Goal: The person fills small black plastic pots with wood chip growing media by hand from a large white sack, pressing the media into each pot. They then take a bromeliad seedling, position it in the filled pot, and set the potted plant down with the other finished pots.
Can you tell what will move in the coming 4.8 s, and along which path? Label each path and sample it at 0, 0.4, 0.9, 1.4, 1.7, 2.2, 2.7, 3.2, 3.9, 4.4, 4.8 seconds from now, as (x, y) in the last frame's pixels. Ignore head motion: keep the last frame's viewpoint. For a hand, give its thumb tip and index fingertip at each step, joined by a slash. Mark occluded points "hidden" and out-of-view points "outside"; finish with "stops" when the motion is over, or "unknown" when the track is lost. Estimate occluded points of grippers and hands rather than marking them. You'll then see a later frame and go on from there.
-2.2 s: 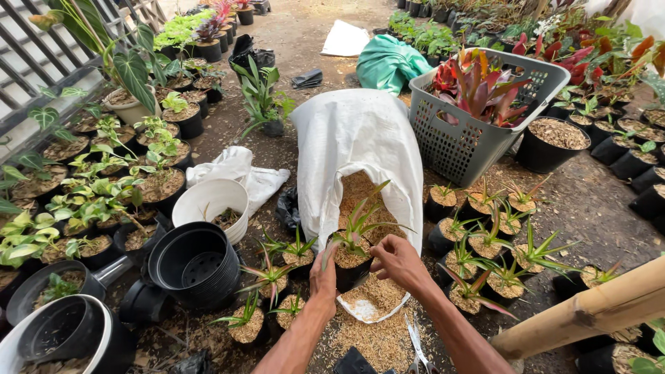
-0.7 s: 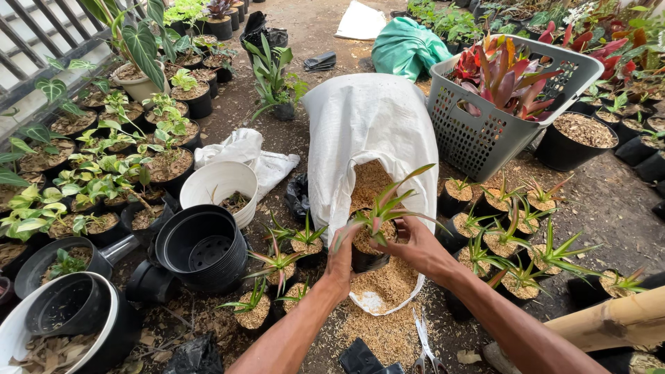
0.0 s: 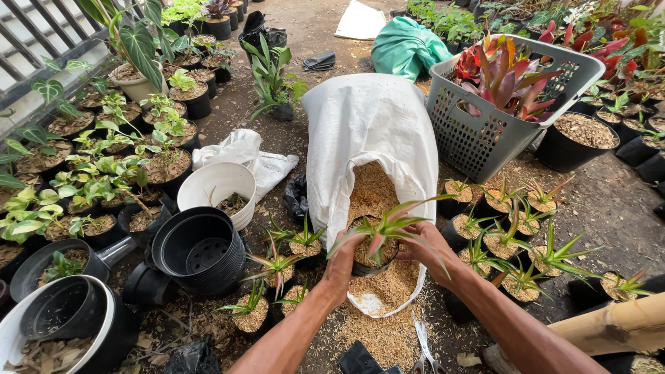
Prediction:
bromeliad seedling in small black plastic pot: (374, 247) (376, 252) (379, 260) (381, 239) (374, 237) (374, 246) (378, 249) (377, 235) (375, 244) (372, 244) (360, 243)
left hand: (364, 236)/(364, 235) (369, 239)/(376, 247) (369, 239)/(372, 244) (349, 222)/(361, 231) (356, 223)/(361, 224) (360, 231)/(366, 239) (364, 233)/(374, 246) (358, 229)/(357, 225) (357, 233)/(359, 240) (355, 229)/(364, 234) (343, 228)/(345, 233)
right hand: (395, 230)/(388, 224) (396, 233)/(392, 231) (389, 239)/(387, 234) (405, 220)/(399, 227) (401, 225)/(397, 232) (391, 226)/(398, 237) (398, 227)/(403, 235) (398, 226)/(402, 235) (385, 230)/(399, 236) (386, 227)/(392, 236) (395, 209)/(385, 227)

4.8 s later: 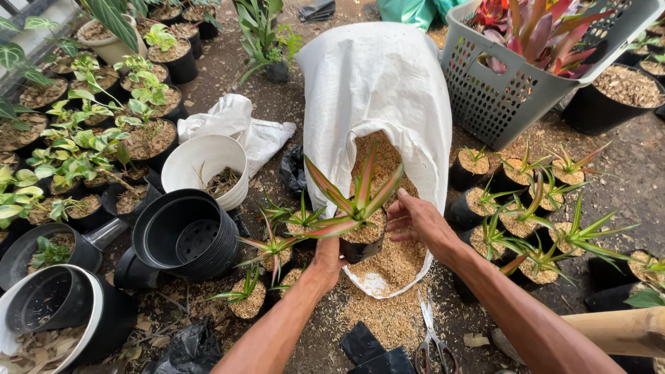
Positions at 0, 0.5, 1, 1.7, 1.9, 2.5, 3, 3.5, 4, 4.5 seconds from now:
bromeliad seedling in small black plastic pot: (362, 231) (364, 225) (359, 218) (358, 218) (366, 219) (360, 215) (358, 213) (363, 214) (364, 213) (362, 208)
left hand: (342, 216)/(345, 217) (344, 214)/(352, 214) (340, 208)/(341, 211) (338, 208)/(333, 210) (346, 209)/(344, 212) (344, 202)/(337, 214) (341, 201)/(337, 215) (343, 203)/(343, 206) (338, 203)/(344, 207) (322, 202)/(338, 209)
right hand: (403, 192)/(391, 212) (393, 232)/(394, 227) (389, 224)/(388, 225) (396, 182)/(394, 179) (386, 195)/(381, 188) (391, 191)/(388, 183) (377, 191)/(367, 188) (378, 208)/(376, 189) (389, 188)/(395, 191) (391, 191)/(390, 202)

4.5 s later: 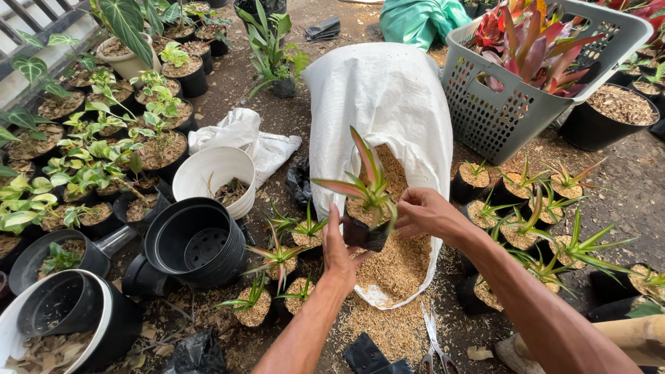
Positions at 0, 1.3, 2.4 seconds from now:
bromeliad seedling in small black plastic pot: (368, 217) (370, 218) (353, 212)
left hand: (330, 210)/(344, 218) (339, 206)/(346, 209) (338, 204)/(333, 207)
right hand: (396, 201)/(395, 211) (392, 201)/(394, 207) (387, 256)/(398, 247)

